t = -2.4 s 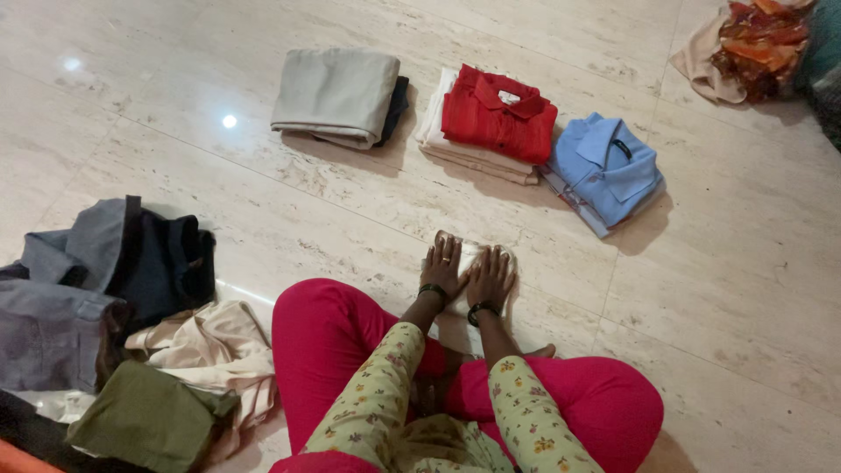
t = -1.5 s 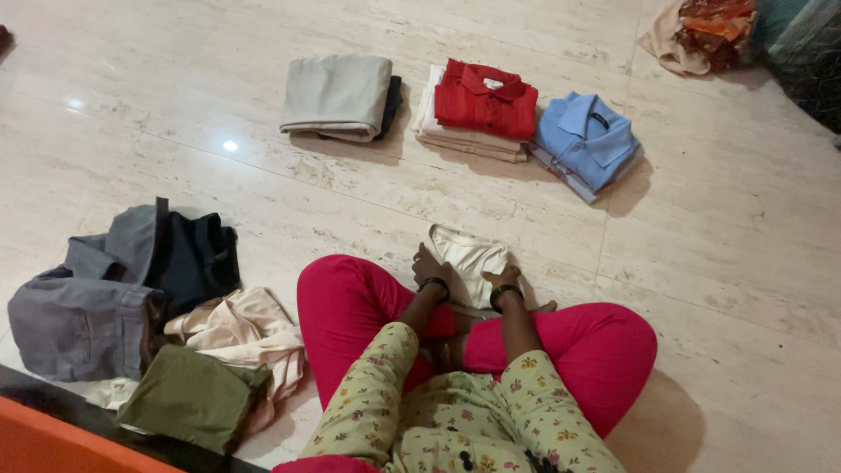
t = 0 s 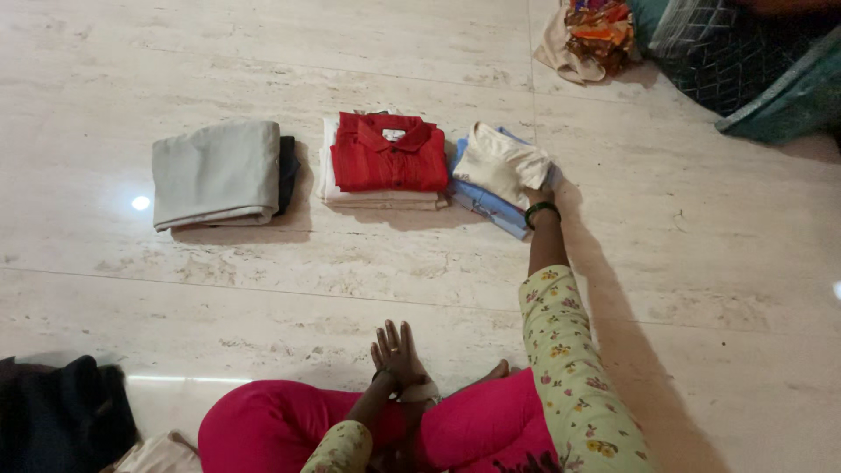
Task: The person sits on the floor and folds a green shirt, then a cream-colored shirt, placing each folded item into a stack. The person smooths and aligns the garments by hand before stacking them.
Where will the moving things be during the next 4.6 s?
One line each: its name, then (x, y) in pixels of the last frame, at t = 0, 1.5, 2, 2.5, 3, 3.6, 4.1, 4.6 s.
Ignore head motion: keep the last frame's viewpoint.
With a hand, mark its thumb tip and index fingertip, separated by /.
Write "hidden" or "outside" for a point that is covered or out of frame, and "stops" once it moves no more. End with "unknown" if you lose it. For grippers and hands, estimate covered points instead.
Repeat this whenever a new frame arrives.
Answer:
folded cream shirt: (502, 164) (491, 181) stops
olive green garment: outside outside outside (34, 469) (419, 287) (432, 285) (423, 289) (393, 292)
left hand: (428, 381)/(401, 324) (186, 386)/(176, 375) outside outside/(78, 452) (352, 332)/(331, 313) (401, 355)/(398, 327) (410, 354)/(401, 315) (325, 319)/(340, 311)
right hand: (519, 181)/(546, 160) (401, 366)/(404, 336) (394, 373)/(397, 344) (394, 374)/(398, 345) (437, 350)/(451, 349) (439, 320)/(448, 313) (417, 336)/(416, 319) (385, 349)/(377, 331)

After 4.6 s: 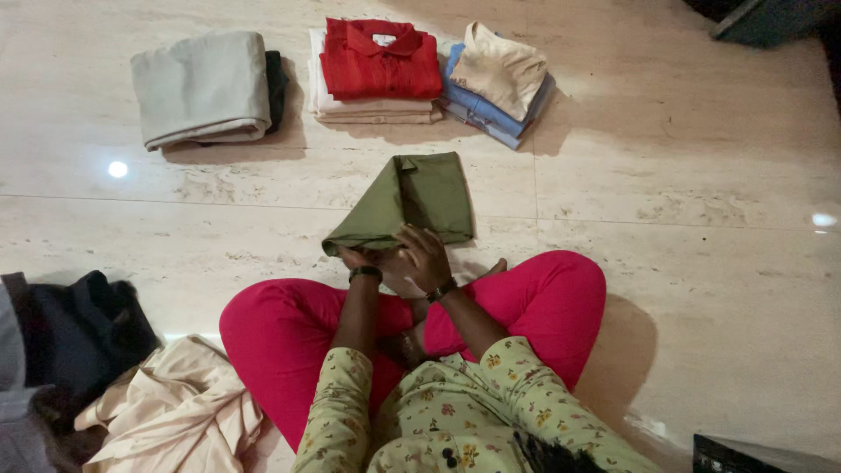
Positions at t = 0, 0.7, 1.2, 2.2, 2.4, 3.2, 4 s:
olive green garment: (407, 202) (408, 210) (385, 222) (396, 216) (422, 203) (407, 200) (406, 215)
left hand: (341, 234)/(354, 229) (390, 235)/(380, 220) (298, 203)/(285, 188) (417, 259)/(411, 238) (413, 255)/(406, 233) (340, 224)/(330, 216) (344, 243)/(315, 260)
right hand: (405, 252)/(397, 234) (423, 267)/(421, 246) (473, 218)/(466, 218) (453, 233)/(454, 209) (502, 198)/(523, 184) (451, 227)/(453, 231) (443, 212)/(446, 199)

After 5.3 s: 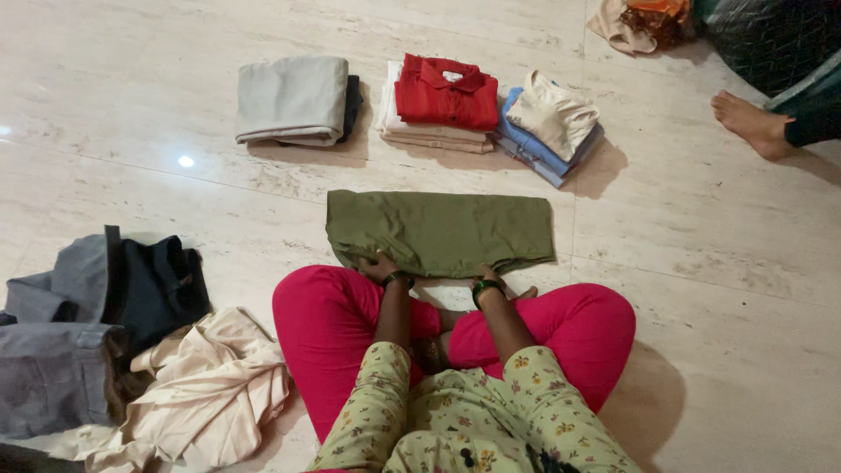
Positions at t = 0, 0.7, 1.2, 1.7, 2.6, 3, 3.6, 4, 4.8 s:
olive green garment: (440, 233) (438, 234) (437, 217) (465, 206) (446, 225) (433, 216) (451, 231) (448, 224) (473, 233)
left hand: (375, 246)/(361, 248) (370, 238)/(365, 245) (350, 201)/(353, 215) (368, 175)/(368, 185) (366, 235)/(350, 247) (343, 235)/(335, 235) (353, 238)/(349, 246) (345, 221)/(331, 220) (416, 248)/(401, 230)
right hand: (479, 256)/(485, 258) (466, 253)/(470, 260) (494, 218)/(505, 224) (545, 203)/(570, 194) (538, 247)/(558, 245) (541, 245)/(560, 245) (541, 240)/(558, 240) (543, 236)/(559, 238) (544, 228)/(560, 230)

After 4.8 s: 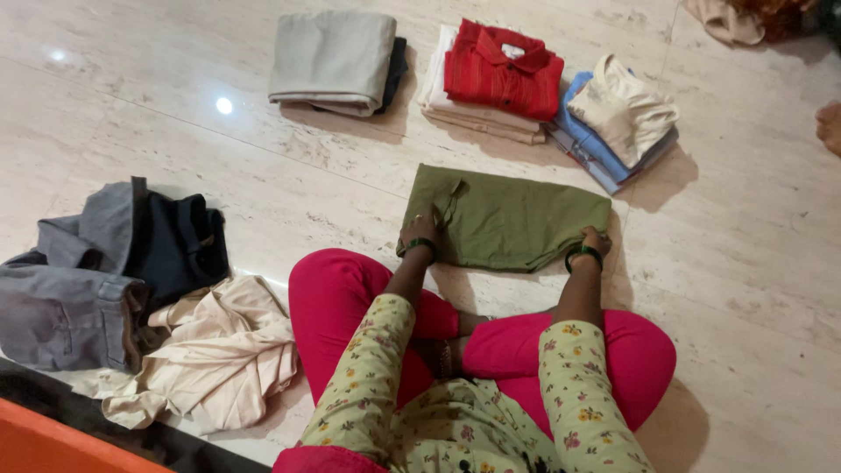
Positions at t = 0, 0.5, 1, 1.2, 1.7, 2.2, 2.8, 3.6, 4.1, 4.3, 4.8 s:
olive green garment: (506, 218) (516, 219) (480, 213) (483, 214) (473, 215) (504, 225) (474, 231) (499, 227) (491, 226) (484, 215) (488, 215)
left hand: (444, 224)/(431, 203) (442, 222)/(443, 215) (455, 242)/(448, 225) (461, 257)/(451, 223) (462, 268)/(475, 244) (464, 233)/(460, 221) (448, 199)/(451, 211) (471, 223)/(457, 218) (449, 225)/(442, 228) (448, 222)/(441, 223) (454, 218)/(448, 223)
right hand: (584, 225)/(601, 229) (581, 222)/(598, 215) (512, 237)/(514, 211) (504, 245)/(512, 217) (526, 234)/(553, 230) (560, 232)/(568, 223) (456, 261)/(457, 235) (531, 230)/(530, 225) (508, 260)/(516, 251) (533, 246)/(533, 243) (516, 238)/(534, 241)

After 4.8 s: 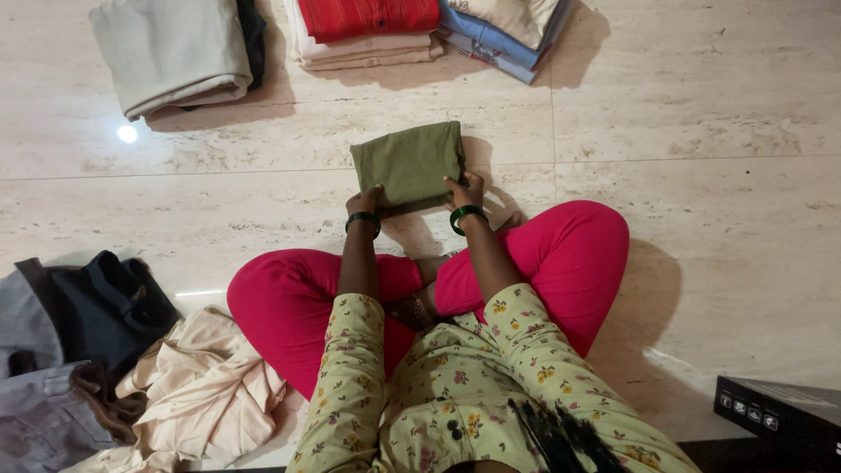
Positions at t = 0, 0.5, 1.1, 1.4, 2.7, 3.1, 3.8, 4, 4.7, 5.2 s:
olive green garment: (409, 166) (410, 170) (407, 173) (407, 176) (411, 193) (406, 194) (418, 185) (417, 190) (418, 200) (411, 176)
left hand: (377, 182)/(375, 188) (383, 194)/(381, 193) (379, 199)/(376, 191) (365, 190)/(353, 192) (394, 184)/(367, 166) (400, 189)/(390, 161) (399, 174)/(367, 157) (400, 180)/(369, 159) (386, 202)/(386, 197) (353, 189)/(352, 176)
right hand: (443, 178)/(464, 173) (449, 179)/(467, 151) (453, 161)/(465, 152) (449, 166)/(468, 149) (423, 180)/(446, 156) (402, 192)/(400, 166) (436, 165)/(451, 141) (435, 172)/(450, 147) (443, 190)/(458, 181) (468, 177)/(452, 170)

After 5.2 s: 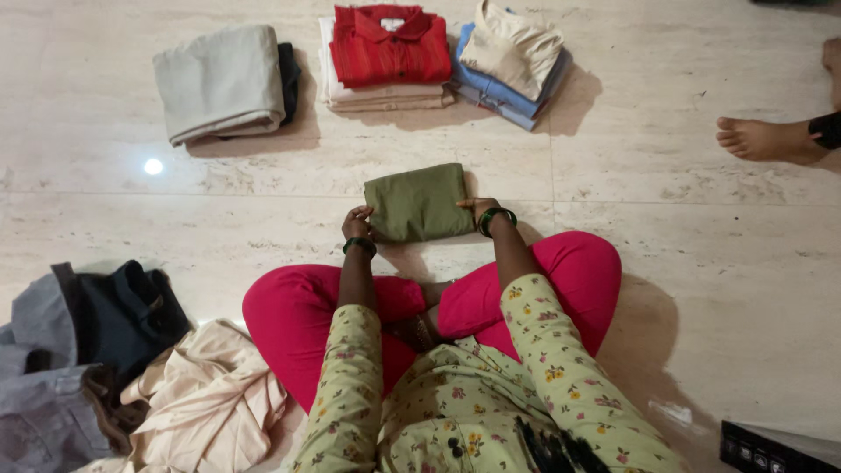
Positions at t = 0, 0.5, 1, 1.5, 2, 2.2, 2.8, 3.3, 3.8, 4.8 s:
olive green garment: (419, 202) (421, 203) (424, 206) (424, 217) (426, 210) (427, 211) (424, 202) (423, 208) (423, 219) (424, 224)
left hand: (365, 211)/(365, 200) (422, 207)/(410, 182) (415, 200)/(390, 180) (417, 213)/(393, 191) (431, 231)/(429, 222) (427, 228)/(421, 221) (442, 237)/(422, 211) (451, 244)/(422, 204) (431, 237)/(423, 209) (446, 254)/(418, 212)
right hand: (472, 206)/(457, 198) (421, 206)/(420, 183) (436, 193)/(450, 167) (435, 205)/(453, 180) (444, 211)/(456, 218) (445, 225)/(453, 230) (407, 210)/(406, 187) (421, 192)/(420, 167) (428, 211)/(443, 184) (426, 199)/(430, 173)

